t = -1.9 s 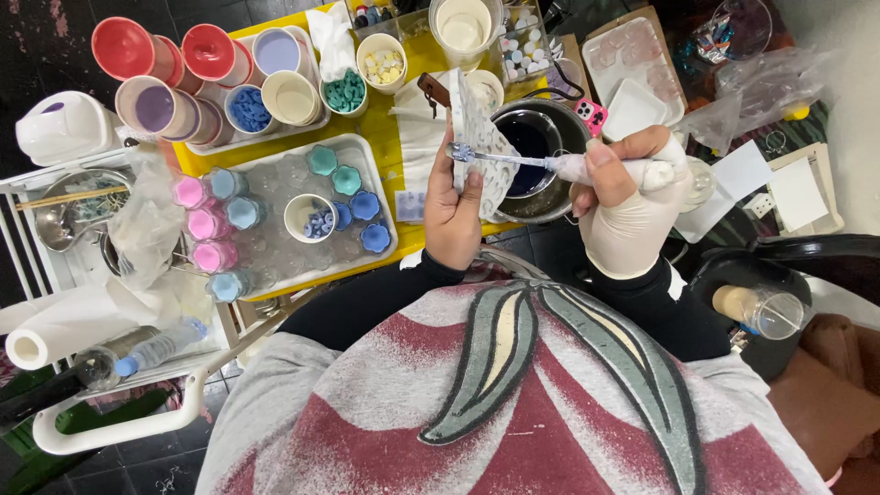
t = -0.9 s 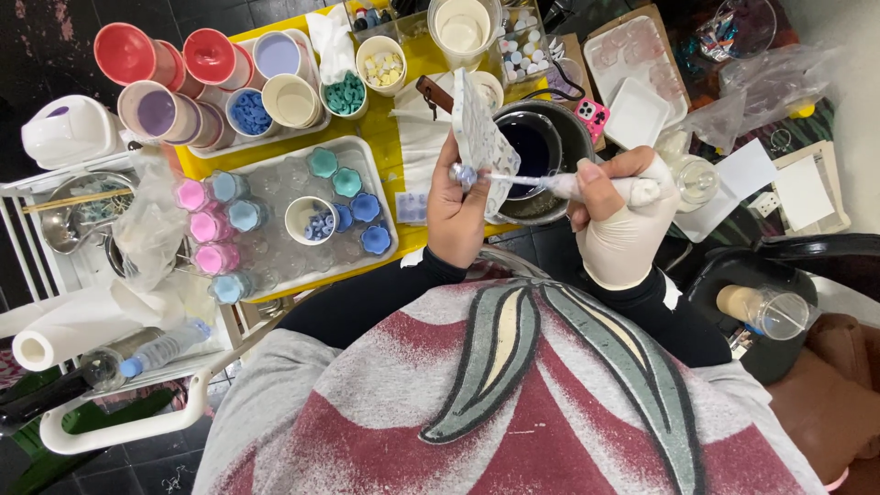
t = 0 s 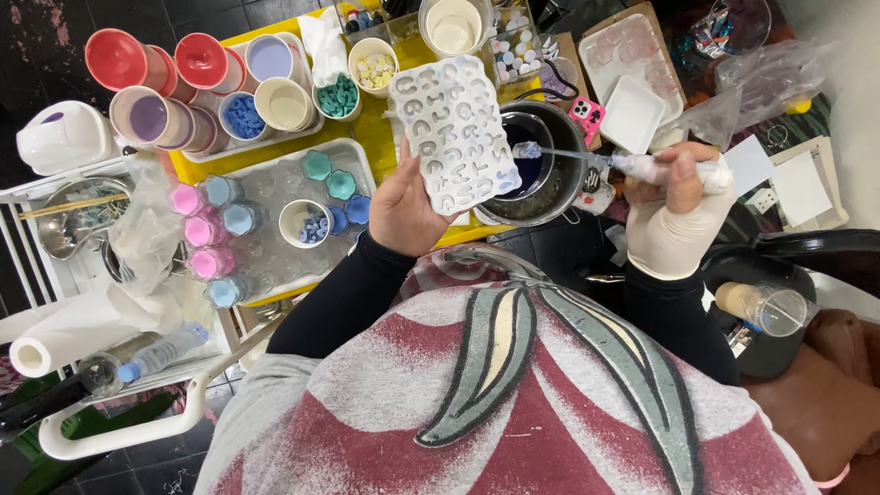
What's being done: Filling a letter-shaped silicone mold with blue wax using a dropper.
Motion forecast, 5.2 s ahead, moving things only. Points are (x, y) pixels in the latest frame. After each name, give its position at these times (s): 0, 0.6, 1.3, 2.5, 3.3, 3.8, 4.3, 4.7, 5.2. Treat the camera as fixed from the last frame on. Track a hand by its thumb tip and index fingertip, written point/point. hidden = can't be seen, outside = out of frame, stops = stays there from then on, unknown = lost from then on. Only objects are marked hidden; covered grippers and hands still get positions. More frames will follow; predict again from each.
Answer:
white silicone alphabet mold: (452, 133) (429, 140) (434, 163) (458, 187) (441, 197) (440, 191) (437, 188) (431, 197) (432, 156)
thin metal wax spoon (dropper) with white wrapped handle: (622, 164) (574, 157) (568, 180) (598, 175) (545, 202) (539, 205) (530, 211) (574, 171) (563, 185)
left hand: (416, 157)/(433, 108) (385, 160)/(407, 118) (388, 152)/(434, 135) (404, 173)/(452, 171) (378, 143)/(463, 159) (380, 144)/(458, 159) (376, 144)/(454, 159) (372, 150)/(450, 158) (374, 132)/(425, 126)
right hand: (689, 159)/(671, 165) (582, 161)/(583, 154) (576, 194)/(584, 185) (642, 160)/(638, 165) (553, 226)/(551, 228) (561, 240)/(546, 236) (551, 243)/(543, 242) (581, 188)/(592, 182) (562, 213)/(576, 198)

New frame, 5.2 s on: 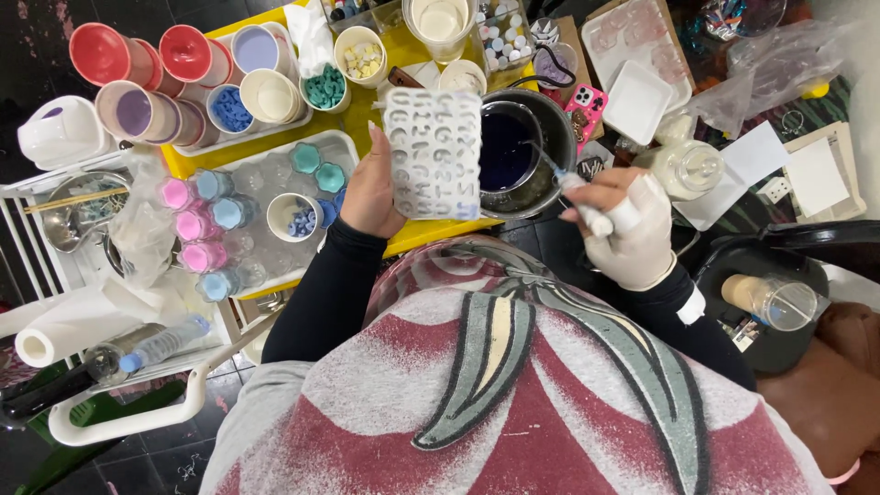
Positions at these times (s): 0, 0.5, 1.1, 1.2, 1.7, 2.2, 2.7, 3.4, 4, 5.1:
white silicone alphabet mold: (433, 153) (446, 142) (448, 141) (449, 143) (444, 140) (447, 150) (443, 144) (451, 156) (451, 154) (459, 163)
thin metal wax spoon (dropper) with white wrapped handle: (565, 180) (533, 207) (529, 218) (535, 211) (531, 215) (527, 204) (516, 223) (523, 207) (570, 189) (577, 182)
left hand: (374, 129)/(425, 122) (406, 143)/(424, 120) (412, 144)/(424, 118) (413, 146)/(429, 125) (407, 143)/(421, 123) (408, 147)/(427, 127) (401, 140)/(420, 118) (414, 151)/(427, 131) (405, 149)/(431, 127) (409, 151)/(455, 138)
right hand: (565, 209)/(578, 193) (529, 238)/(540, 229) (535, 251)/(528, 247) (532, 248)/(533, 239) (529, 252)/(533, 241) (521, 243)/(529, 235) (526, 256)/(517, 258) (517, 249)/(520, 241) (562, 219)/(587, 211) (621, 191)/(625, 187)

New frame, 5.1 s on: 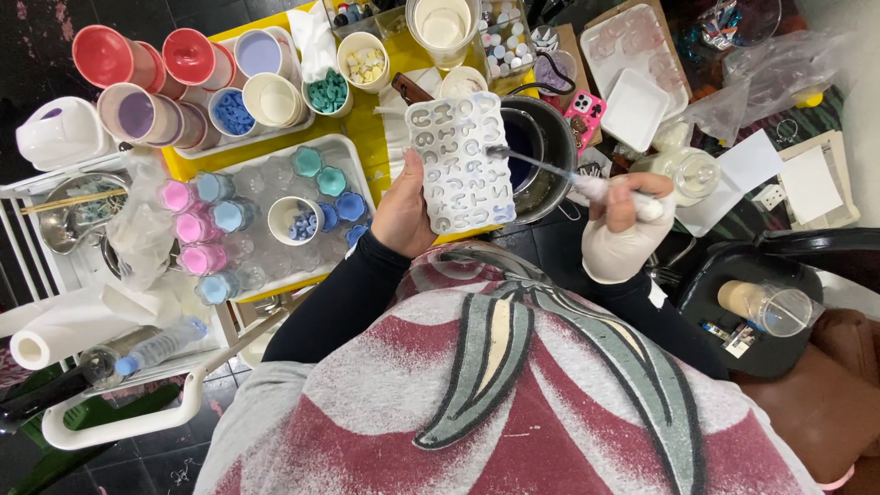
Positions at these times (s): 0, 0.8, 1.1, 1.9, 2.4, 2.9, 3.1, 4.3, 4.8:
white silicone alphabet mold: (461, 162) (459, 196) (452, 196) (451, 202) (448, 198) (449, 203) (445, 191) (443, 143) (447, 141)
thin metal wax spoon (dropper) with white wrapped handle: (577, 182) (595, 135) (583, 141) (576, 139) (577, 153) (581, 141) (587, 151) (582, 164) (581, 165)
left hand: (411, 150)/(457, 137) (403, 144)/(462, 150) (383, 139)/(459, 148) (385, 146)/(455, 153) (382, 143)/(452, 152) (383, 143)/(453, 153) (378, 140)/(448, 148) (372, 128)/(427, 102) (372, 125)/(436, 103)
right hand: (621, 190)/(625, 186) (661, 122)/(643, 131) (647, 123)/(633, 129) (636, 115)/(625, 127) (631, 123)/(622, 138) (641, 115)/(627, 134) (646, 122)/(634, 138) (642, 153)/(633, 158) (640, 150)/(633, 156)

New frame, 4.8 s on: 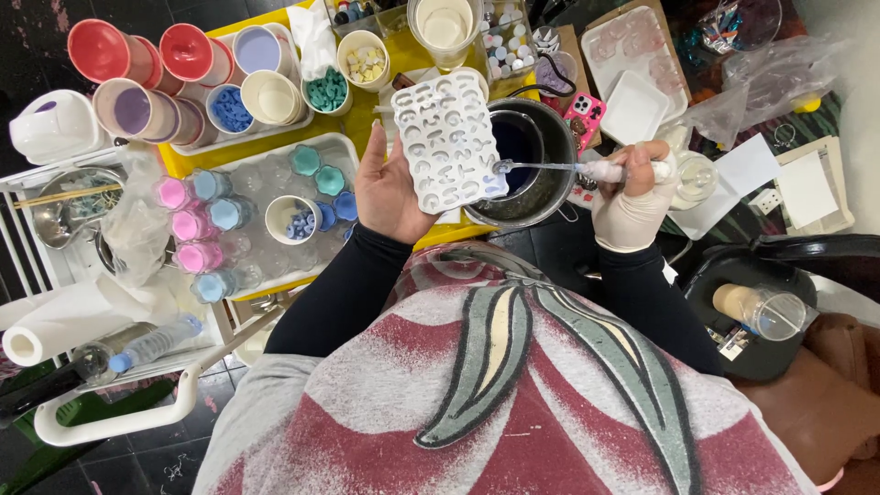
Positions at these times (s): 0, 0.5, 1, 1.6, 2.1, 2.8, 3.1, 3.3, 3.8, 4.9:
white silicone alphabet mold: (450, 142) (443, 137) (434, 135) (425, 140) (431, 150) (425, 154) (404, 168) (394, 179) (356, 185) (320, 196)
thin metal wax spoon (dropper) with white wrapped handle: (583, 168) (586, 165) (578, 159) (544, 156) (542, 161) (578, 153) stops
left hand: (374, 124)/(439, 103) (378, 125)/(430, 96) (385, 143)/(420, 109) (383, 156)/(422, 126) (398, 174)/(428, 139) (419, 209)/(407, 148) (400, 222)/(391, 162) (441, 245)/(403, 177) (401, 255)/(386, 198) (376, 254)/(349, 210)
right hand: (642, 154)/(635, 160) (646, 151)/(639, 159) (619, 151)/(619, 152) (569, 147)/(579, 135) (564, 176)/(583, 146) (503, 198)/(514, 171) (463, 205)/(480, 163) (450, 211)/(466, 163) (410, 230)/(417, 177) (396, 236)/(398, 179)

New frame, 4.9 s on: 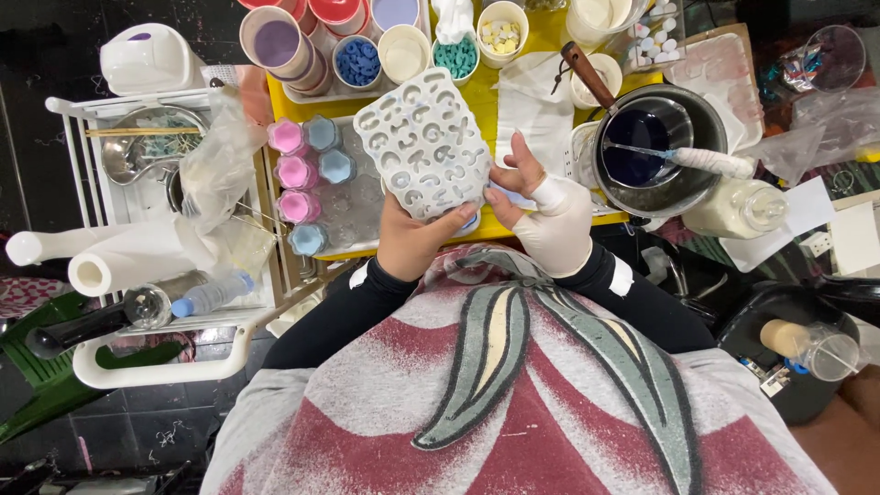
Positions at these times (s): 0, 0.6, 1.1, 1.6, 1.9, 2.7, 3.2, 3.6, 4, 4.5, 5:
white silicone alphabet mold: (425, 143) (370, 149) (313, 156) (275, 153) (279, 151) (288, 157) (299, 160) (304, 162) (299, 160) (299, 165) (291, 165)
left hand: (468, 212)/(446, 164) (419, 206)/(385, 157) (362, 197)/(317, 156) (328, 192)/(279, 158) (331, 191)/(285, 156) (361, 204)/(309, 167) (370, 218)/(348, 179) (372, 223)/(344, 179) (363, 221)/(324, 172) (365, 221)/(331, 177) (355, 216)/(312, 174)
right hand: (491, 197)/(514, 134) (454, 188)/(470, 125) (424, 159)/(429, 107) (378, 175)/(363, 154) (386, 161)/(374, 149) (372, 198)/(369, 151) (394, 203)/(388, 160) (394, 205)/(384, 156) (396, 195)/(388, 148) (393, 205)/(382, 151) (392, 187)/(385, 140)

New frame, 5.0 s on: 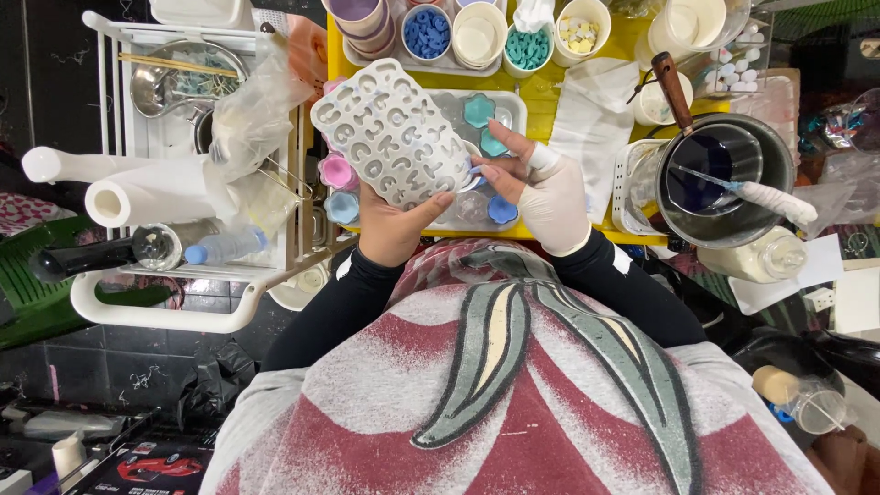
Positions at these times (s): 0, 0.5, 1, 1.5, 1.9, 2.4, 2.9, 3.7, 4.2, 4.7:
white silicone alphabet mold: (393, 133) (362, 134) (386, 132) (404, 130) (429, 136) (439, 142) (441, 145) (453, 151) (536, 159) (661, 152)
left hand: (445, 198)/(411, 147) (417, 190)/(377, 143) (439, 190)/(407, 145) (449, 191)/(424, 144) (452, 194)/(438, 141) (453, 196)/(451, 144) (453, 192)/(453, 145) (462, 194)/(465, 148) (537, 197)/(543, 155) (660, 194)/(662, 148)
right hand: (491, 175)/(493, 127) (457, 175)/(453, 153) (479, 168)/(482, 137) (480, 192)/(486, 156) (487, 198)/(479, 171) (482, 201)/(490, 188) (484, 200)/(489, 184) (484, 207)/(489, 184) (551, 229)/(574, 203) (673, 232)/(696, 200)

